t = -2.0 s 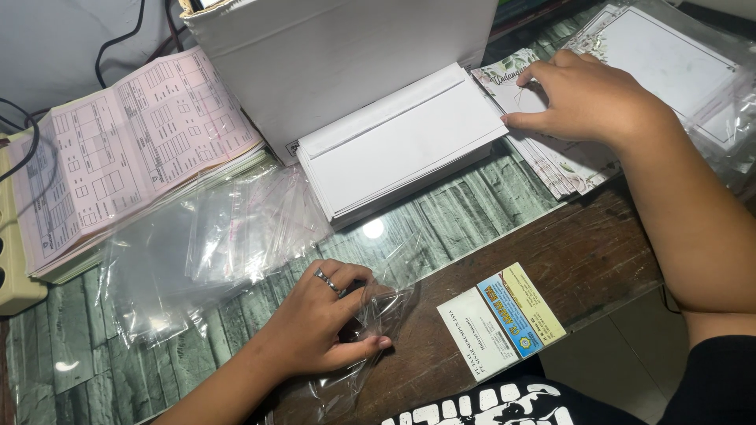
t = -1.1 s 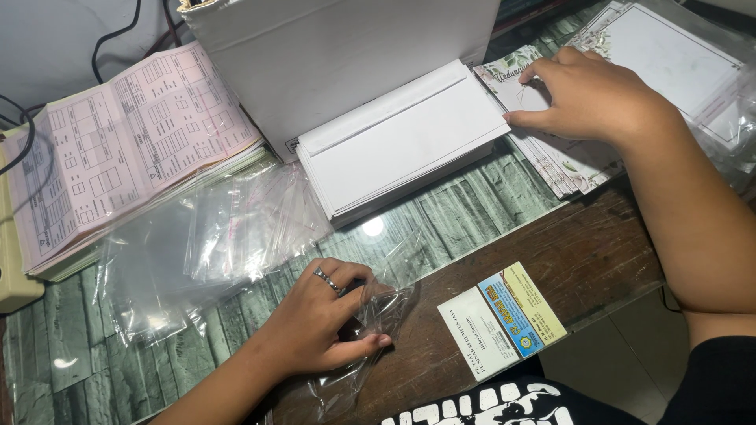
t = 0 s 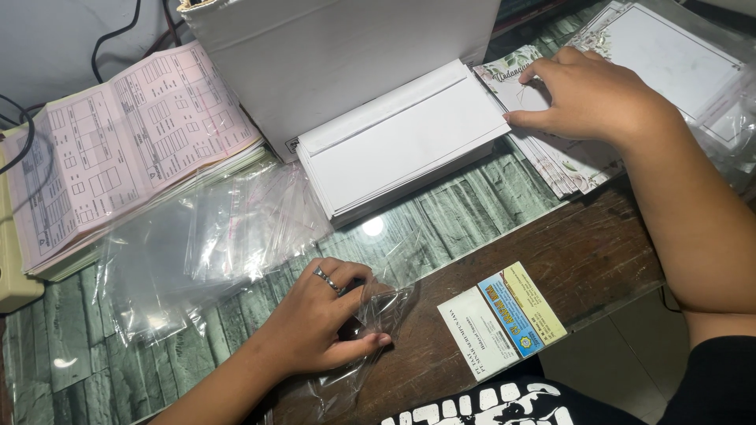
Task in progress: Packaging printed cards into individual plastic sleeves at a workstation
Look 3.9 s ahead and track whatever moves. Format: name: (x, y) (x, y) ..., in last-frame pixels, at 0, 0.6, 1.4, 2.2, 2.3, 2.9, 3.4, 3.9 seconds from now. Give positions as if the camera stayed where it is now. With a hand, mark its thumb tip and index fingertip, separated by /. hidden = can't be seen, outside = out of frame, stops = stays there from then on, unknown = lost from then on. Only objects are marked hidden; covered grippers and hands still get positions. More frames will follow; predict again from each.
clear plastic sleeve: (378, 319) (378, 318) (375, 314) (373, 316) (373, 316) (340, 340) (347, 338) (339, 282)
stack of white envelopes: (402, 142) (402, 142) (402, 142) (402, 142) (402, 142) (354, 172) (348, 173) (362, 163)
left hand: (387, 340)/(386, 289) (387, 340)/(387, 288) (385, 333)/(376, 262) (386, 334)/(383, 260) (385, 335)/(383, 259) (378, 346)/(379, 265) (354, 341)/(390, 299) (334, 271)/(271, 192)
right hand: (509, 119)/(524, 81) (509, 118)/(524, 79) (508, 118)/(523, 80) (508, 117)/(525, 80) (506, 118)/(526, 76) (402, 217)/(394, 191) (393, 235)/(364, 194) (432, 201)/(440, 123)

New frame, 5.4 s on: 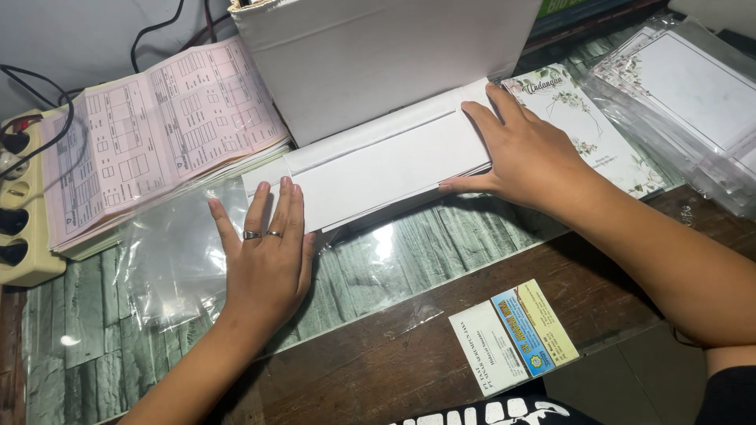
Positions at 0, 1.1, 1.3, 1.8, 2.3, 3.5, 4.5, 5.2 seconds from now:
clear plastic sleeve: (360, 277) (360, 277) (356, 271) (326, 233) (327, 205) (311, 232) (299, 250) (387, 333)
stack of white envelopes: (384, 163) (388, 165) (389, 163) (405, 151) (410, 157) (405, 154) (407, 152) (414, 152)
left hand: (313, 235)/(299, 188) (327, 253)/(282, 177) (295, 248)/(298, 200) (305, 235)/(340, 198) (338, 237)/(319, 182) (308, 216)/(304, 207) (352, 212)/(325, 178) (406, 327)/(418, 299)
right hand: (443, 191)/(468, 110) (448, 185)/(467, 114) (450, 184)/(468, 115) (454, 181)/(470, 97) (469, 178)/(477, 97) (459, 192)/(468, 90) (459, 188)/(466, 101) (441, 205)/(448, 119)

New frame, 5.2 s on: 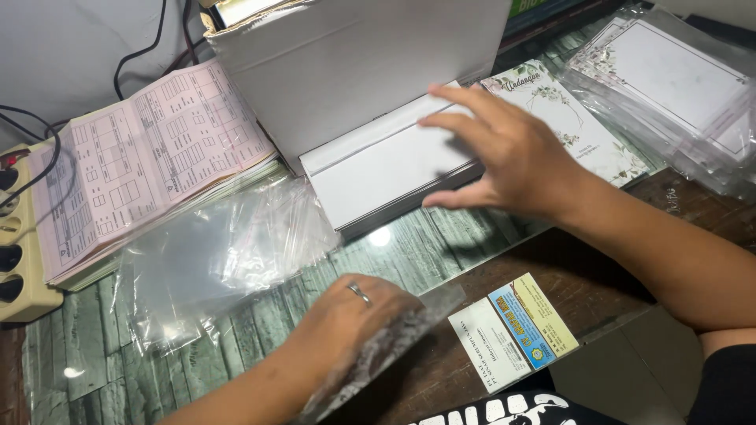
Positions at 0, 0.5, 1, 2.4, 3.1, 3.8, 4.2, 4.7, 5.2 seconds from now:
clear plastic sleeve: (384, 340) (397, 314) (410, 295) (417, 295) (425, 310) (403, 246) (392, 213) (388, 237) (392, 248)
left hand: (405, 331)/(414, 304) (415, 328)/(408, 300) (424, 342)/(421, 269) (447, 398)/(446, 371) outside/(470, 389) (416, 348)/(428, 309) (375, 295)/(314, 225) (355, 258)/(374, 240) (345, 254)/(359, 224)
right hand: (429, 210)/(428, 126) (412, 280)/(413, 260) (422, 261)/(417, 232) (415, 267)/(410, 255) (405, 278)/(396, 281) (418, 218)/(410, 221) (436, 182)/(426, 175) (417, 214)/(399, 212) (421, 206)/(405, 200)

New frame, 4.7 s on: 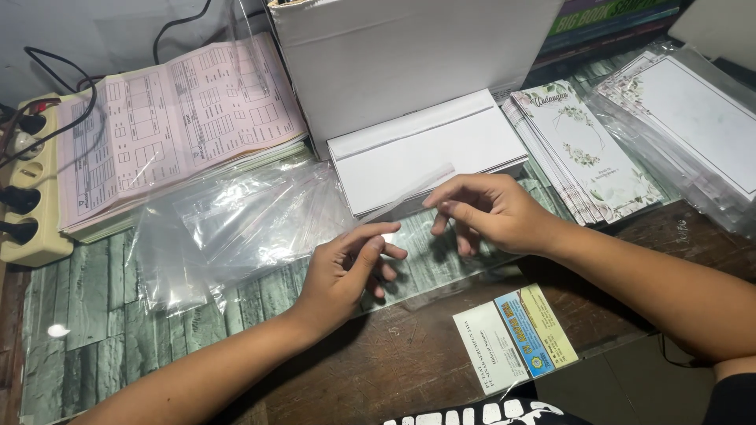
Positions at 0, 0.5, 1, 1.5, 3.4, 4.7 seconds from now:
clear plastic sleeve: (413, 224) (415, 236) (417, 250) (415, 241) (443, 264) (272, 309)
left hand: (379, 240)/(399, 226) (370, 235)/(386, 209) (358, 232)/(377, 227) (381, 248)/(377, 226) unknown
right hand: (444, 206)/(426, 202) (449, 198)/(433, 192) (459, 187)/(441, 193) (440, 223)/(423, 199) (448, 239)/(438, 241) (439, 242)/(423, 226)

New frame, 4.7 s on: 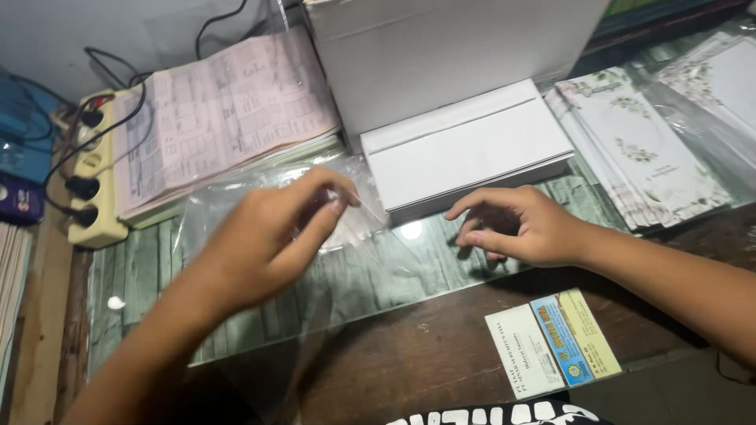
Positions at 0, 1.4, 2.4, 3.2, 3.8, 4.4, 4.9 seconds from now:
clear plastic sleeve: (288, 49) (288, 49) (288, 49) (288, 49) (264, 70) (274, 93) (268, 122)
left hand: (336, 208)/(355, 204) (362, 196)/(353, 161) (366, 188)/(361, 159) (261, 96)/(250, 61) (263, 85)/(255, 83) (272, 114)/(248, 122) (308, 145)/(300, 144)
right hand: (470, 240)/(453, 223) (466, 232)/(454, 229) (463, 232)/(452, 231) (461, 238)/(448, 235) (463, 235)/(450, 234) (457, 239)/(446, 233) (271, 201)/(223, 219)

